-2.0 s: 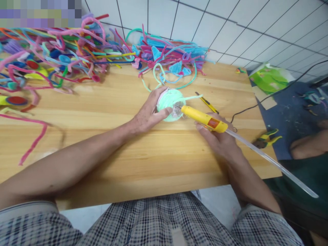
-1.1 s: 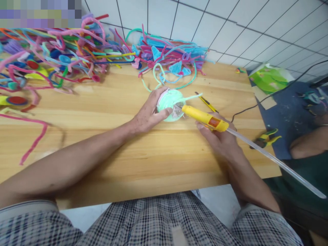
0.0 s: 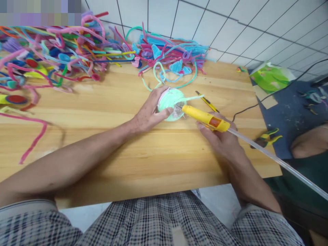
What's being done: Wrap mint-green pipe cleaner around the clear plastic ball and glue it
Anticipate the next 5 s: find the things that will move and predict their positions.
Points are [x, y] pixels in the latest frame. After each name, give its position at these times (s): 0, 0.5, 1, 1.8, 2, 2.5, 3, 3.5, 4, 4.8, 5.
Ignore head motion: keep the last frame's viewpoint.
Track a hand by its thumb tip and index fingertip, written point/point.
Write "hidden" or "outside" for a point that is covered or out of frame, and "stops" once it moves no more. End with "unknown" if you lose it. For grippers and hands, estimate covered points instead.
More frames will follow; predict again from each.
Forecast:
yellow hot glue gun: [208, 120] [208, 118] [207, 119] [207, 118] [207, 118] [207, 117] [257, 85] [233, 90] stops
right hand: [198, 125]/[198, 124] [198, 124]/[199, 125] [198, 125]/[197, 124] [199, 124]/[199, 125] [198, 125]/[200, 126] [197, 123]/[200, 125] [237, 94]/[238, 93] [226, 100]/[228, 99] [183, 115]/[173, 104] [178, 121]/[172, 104] [177, 120]/[173, 104]

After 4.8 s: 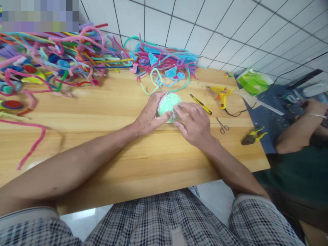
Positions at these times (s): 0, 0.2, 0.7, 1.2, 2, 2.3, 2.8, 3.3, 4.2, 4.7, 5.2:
right hand: [175, 122]/[170, 107] [175, 121]/[171, 107] [172, 125]/[171, 106] [172, 123]/[171, 108] [172, 125]/[174, 104] [171, 125]/[172, 106] [173, 119]/[176, 106] [174, 120]/[178, 106] [173, 122]/[176, 104] [175, 120]/[179, 104] [175, 122]/[180, 104]

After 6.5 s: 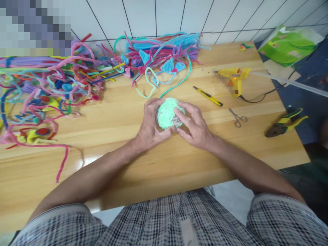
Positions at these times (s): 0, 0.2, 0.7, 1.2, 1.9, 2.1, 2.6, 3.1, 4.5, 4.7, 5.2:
left hand: [177, 132]/[166, 102] [175, 130]/[166, 102] [168, 122]/[166, 101] [167, 122]/[166, 102] [169, 125]/[166, 103] [170, 125]/[166, 104] [168, 126]/[166, 103] [169, 124]/[166, 104] [169, 120]/[161, 105] stops
right hand: [176, 129]/[174, 109] [176, 128]/[174, 108] [174, 128]/[170, 108] [173, 128]/[171, 109] [173, 128]/[177, 106] [173, 129]/[176, 106] [172, 129]/[174, 107] [172, 130]/[173, 109] [174, 132]/[173, 115] [179, 125]/[173, 116] [179, 118]/[172, 117]

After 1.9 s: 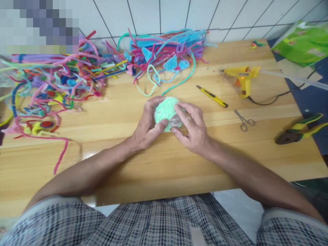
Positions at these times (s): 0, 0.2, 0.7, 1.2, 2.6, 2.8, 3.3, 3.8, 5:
left hand: [167, 124]/[165, 101] [168, 124]/[165, 102] [166, 125]/[165, 101] [166, 123]/[164, 102] [167, 119]/[160, 103] [167, 119]/[160, 103] [167, 117]/[159, 103] [163, 117]/[160, 104] [169, 118]/[163, 102]
right hand: [171, 128]/[174, 104] [172, 128]/[173, 104] [170, 129]/[171, 105] [169, 129]/[170, 107] [172, 132]/[170, 114] [178, 125]/[170, 115] [178, 118]/[169, 116] [178, 117]/[170, 116] [185, 119]/[171, 113]

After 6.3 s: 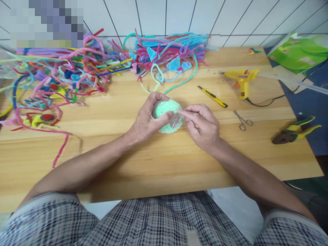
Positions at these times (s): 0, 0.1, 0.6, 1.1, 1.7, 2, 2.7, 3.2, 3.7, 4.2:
clear plastic ball wrapped in mint-green pipe cleaner: [168, 116] [168, 116] [167, 113] [170, 115] [168, 112] [166, 107] stops
yellow hot glue gun: [243, 78] [243, 78] [243, 78] [243, 78] [243, 78] [242, 79] [213, 108] [200, 112] [201, 110] [199, 112]
left hand: [173, 114]/[167, 102] [172, 113]/[167, 102] [169, 109]/[165, 98] [172, 116]/[169, 101] [167, 112]/[163, 96] [166, 106]/[165, 90] [164, 107]/[164, 89] [165, 108]/[165, 89] [166, 111]/[164, 89] [170, 115]/[164, 89]
right hand: [189, 118]/[174, 111] [186, 118]/[174, 110] [178, 125]/[176, 107] [175, 125]/[173, 112] [238, 82]/[232, 80] [242, 77]/[245, 82] [203, 116]/[207, 115] [197, 119]/[197, 117] [197, 117]/[202, 120] [194, 119]/[200, 121]

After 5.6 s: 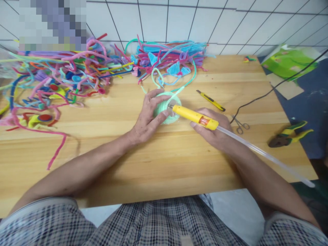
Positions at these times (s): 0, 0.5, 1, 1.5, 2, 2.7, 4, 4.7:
yellow hot glue gun: [196, 118] [196, 119] [194, 121] [193, 121] [190, 124] stops

